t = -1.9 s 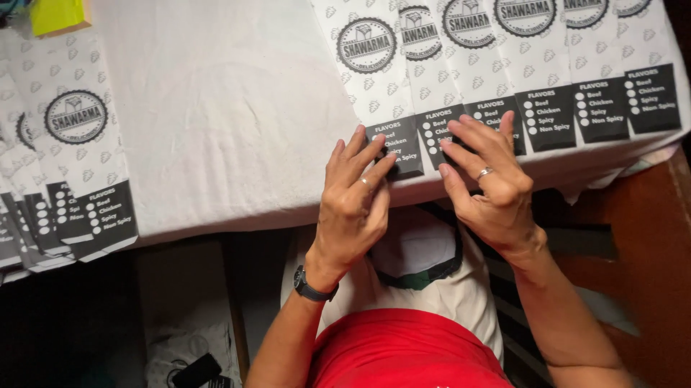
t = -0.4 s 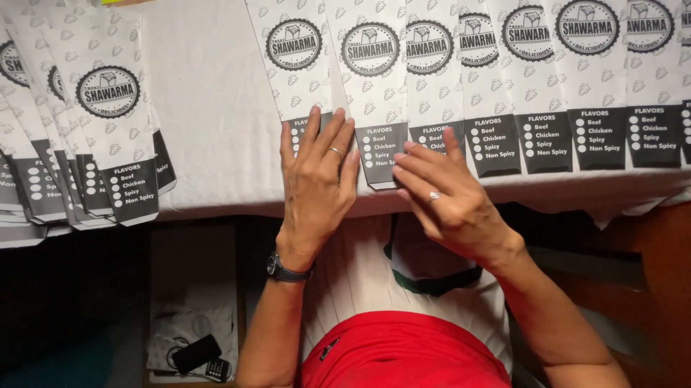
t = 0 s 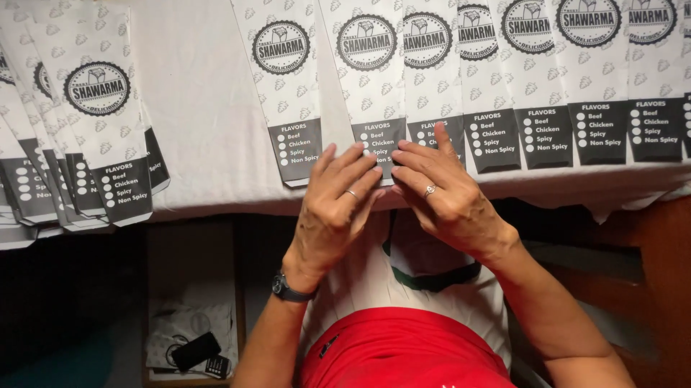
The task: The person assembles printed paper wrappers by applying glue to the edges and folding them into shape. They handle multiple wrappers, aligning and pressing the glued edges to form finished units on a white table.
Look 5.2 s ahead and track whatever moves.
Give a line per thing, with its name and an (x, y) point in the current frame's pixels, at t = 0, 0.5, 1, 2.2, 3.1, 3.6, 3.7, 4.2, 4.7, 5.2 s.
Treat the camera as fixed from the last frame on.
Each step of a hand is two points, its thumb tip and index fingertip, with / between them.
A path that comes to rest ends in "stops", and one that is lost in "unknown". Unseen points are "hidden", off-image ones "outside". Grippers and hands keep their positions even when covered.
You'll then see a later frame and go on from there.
printed shawarma paper wrapper: (287, 82) (287, 82) (284, 83) (311, 92) (316, 90) (324, 92) stops
printed shawarma paper wrapper: (106, 123) (106, 123) (106, 123) (106, 123) (159, 127) (268, 98) stops
left hand: (383, 186)/(379, 170) (372, 176)/(374, 173) (327, 171)/(309, 146) (321, 193)/(322, 186) (240, 181)/(193, 150) (341, 192)/(282, 130) (328, 200)/(278, 146) (283, 197)/(277, 182) (272, 188)/(271, 186) (251, 189)/(261, 179)
right hand: (395, 186)/(394, 173) (391, 174)/(398, 176) (400, 175)/(386, 168) (341, 191)/(343, 188) (352, 182)/(333, 178) (353, 182)/(336, 178) (353, 182)/(335, 177) (293, 203)/(296, 193) (291, 187)/(300, 190) (302, 185)/(298, 184)

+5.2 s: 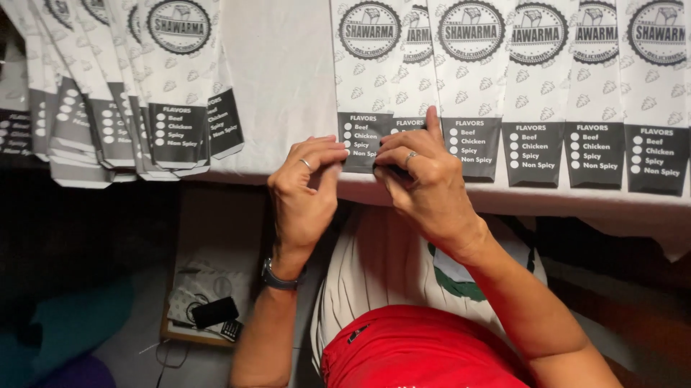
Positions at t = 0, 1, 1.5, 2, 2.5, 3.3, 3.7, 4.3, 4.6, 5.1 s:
printed shawarma paper wrapper: hidden (307, 98) (284, 77) (284, 77) (304, 72) (299, 78) (301, 76) (305, 74) stops
printed shawarma paper wrapper: hidden hidden hidden (170, 59) (170, 59) (170, 59) (170, 59) (170, 59) (170, 59) (184, 63)
small stack of shawarma wrappers: hidden (269, 70) (258, 63) (170, 75) (171, 79) (171, 79) (171, 79) (171, 79) (171, 79) (166, 73)
left hand: (327, 163)/(341, 155) (295, 129)/(242, 88) (262, 123)/(206, 91) (243, 116)/(222, 89) (319, 143)/(314, 117) (304, 173)/(301, 166) (308, 174)/(301, 166) (301, 158)/(296, 164) (305, 157)/(296, 155) (248, 139)/(212, 100)
right hand: (378, 167)/(377, 166) (377, 168)/(366, 161) (379, 170)/(366, 163) (381, 166)/(365, 163) (378, 170)/(365, 164) (317, 172)/(323, 173) (315, 172)/(325, 171) (328, 156)/(330, 165) (327, 156)/(326, 160) (329, 156)/(323, 163)

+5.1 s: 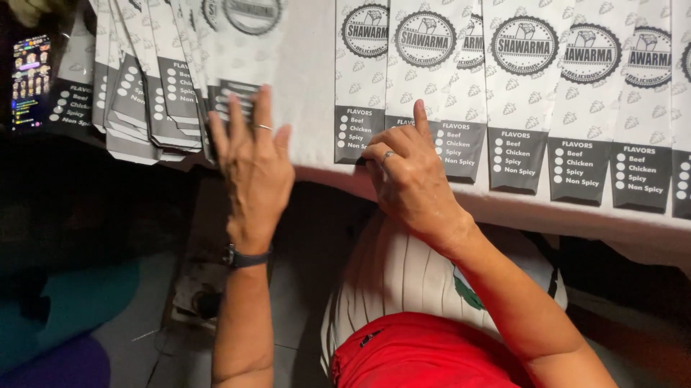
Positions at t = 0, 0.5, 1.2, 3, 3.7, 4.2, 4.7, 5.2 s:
printed shawarma paper wrapper: (362, 66) (359, 66) (436, 126) stops
printed shawarma paper wrapper: (246, 46) (310, 54) (310, 56) (432, 111) stops
small stack of shawarma wrappers: (221, 56) (235, 49) (235, 49) (235, 49) hidden hidden hidden hidden
left hand: (293, 127)/(266, 85) (315, 129)/(320, 100) (298, 154)/(296, 149) (538, 152)/(562, 137) outside outside outside outside
right hand: (374, 150)/(368, 156) (375, 153)/(361, 153) (298, 161)/(319, 155) unknown

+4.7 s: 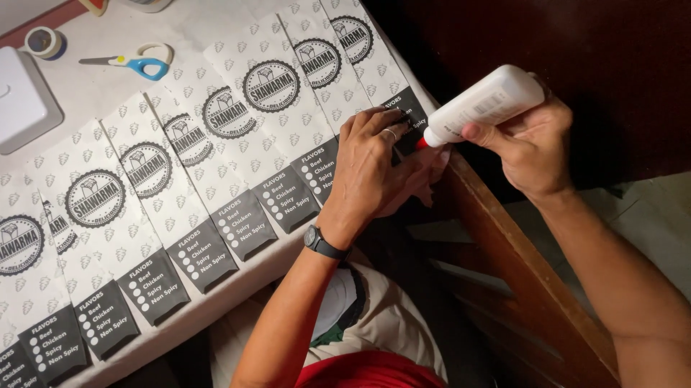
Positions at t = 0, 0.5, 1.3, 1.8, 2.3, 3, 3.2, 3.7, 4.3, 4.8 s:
printed shawarma paper wrapper: (334, 89) (334, 89) (334, 89) (332, 86) (334, 90) (337, 84) (337, 84) (336, 84) (346, 82) (346, 82)
white glue bottle with red nozzle: (483, 106) (471, 120) (481, 111) (545, 83) (460, 114) (464, 115) (439, 126) (491, 110) (465, 130) (450, 144)
left hand: (433, 156)/(410, 126) (422, 160)/(406, 127) (394, 135)/(406, 128) (390, 123)/(395, 123) (380, 171)/(374, 157) (372, 160)/(373, 154) (360, 153)/(373, 153) (350, 159)/(362, 147) (333, 179)/(339, 180) (306, 197)/(307, 174)
right hand: (466, 123)/(486, 113) (454, 137)/(489, 123) (467, 130)/(482, 124) (530, 99)/(541, 91) (444, 136)/(467, 119) (448, 135)/(477, 112) (424, 146)/(449, 126) (475, 129)/(491, 122) (452, 148)/(470, 140) (439, 162)/(454, 151)

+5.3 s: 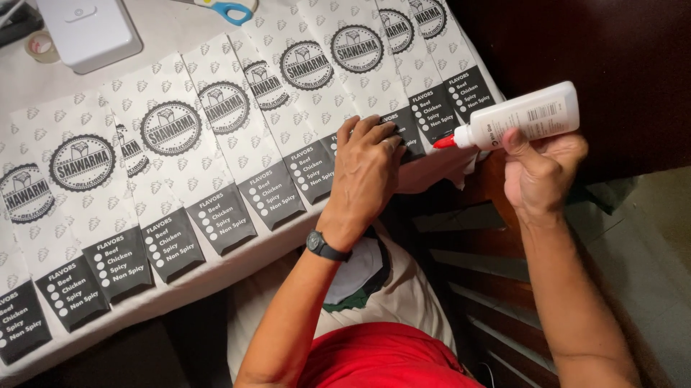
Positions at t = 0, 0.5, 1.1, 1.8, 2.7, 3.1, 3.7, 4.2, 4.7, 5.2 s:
white glue bottle with red nozzle: (518, 116) (493, 120) (486, 126) (495, 129) (423, 146) (441, 139) (435, 140) (417, 146) (360, 164) (391, 152)
left hand: (404, 144)/(400, 142) (405, 164)/(397, 135) (407, 162)/(397, 136) (392, 142)/(396, 138) (362, 188)/(355, 165) (364, 179)/(356, 164) (346, 170)/(356, 164) (307, 189)/(305, 188) (320, 211)/(308, 188) (311, 190)/(310, 189)
right hand: (508, 129)/(518, 120) (479, 134)/(493, 122) (466, 140)/(497, 119) (479, 141)/(492, 135) (405, 166)/(433, 140) (421, 154)/(453, 129) (415, 156)/(442, 134) (406, 161)/(448, 119) (353, 185)/(374, 163) (381, 174)/(408, 147)

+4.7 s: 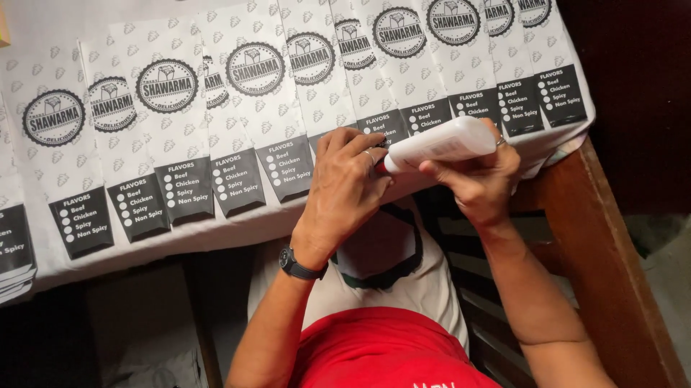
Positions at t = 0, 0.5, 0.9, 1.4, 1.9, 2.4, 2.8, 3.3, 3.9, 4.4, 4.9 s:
white glue bottle with red nozzle: (441, 144) (475, 138) (485, 135) (452, 135) (399, 152) (419, 149) (448, 140) (393, 147) (386, 147) (351, 160) (379, 144)
left hand: (390, 182)/(385, 157) (388, 159)/(387, 159) (378, 156)/(388, 154) (345, 176)/(342, 168) (346, 193)/(341, 166) (336, 169)/(343, 168) (329, 172)/(341, 162) (298, 198)/(291, 184) (297, 192)/(291, 183) (276, 185)/(289, 182) (237, 192)/(235, 185)
right hand: (427, 164)/(456, 146) (458, 158)/(495, 136) (467, 151)/(508, 121) (442, 154)/(486, 138) (385, 175)/(414, 150) (401, 168)/(434, 146) (432, 160)/(465, 140) (382, 175)/(411, 146) (369, 167)/(398, 142) (339, 179)/(367, 152) (369, 161)/(398, 157)

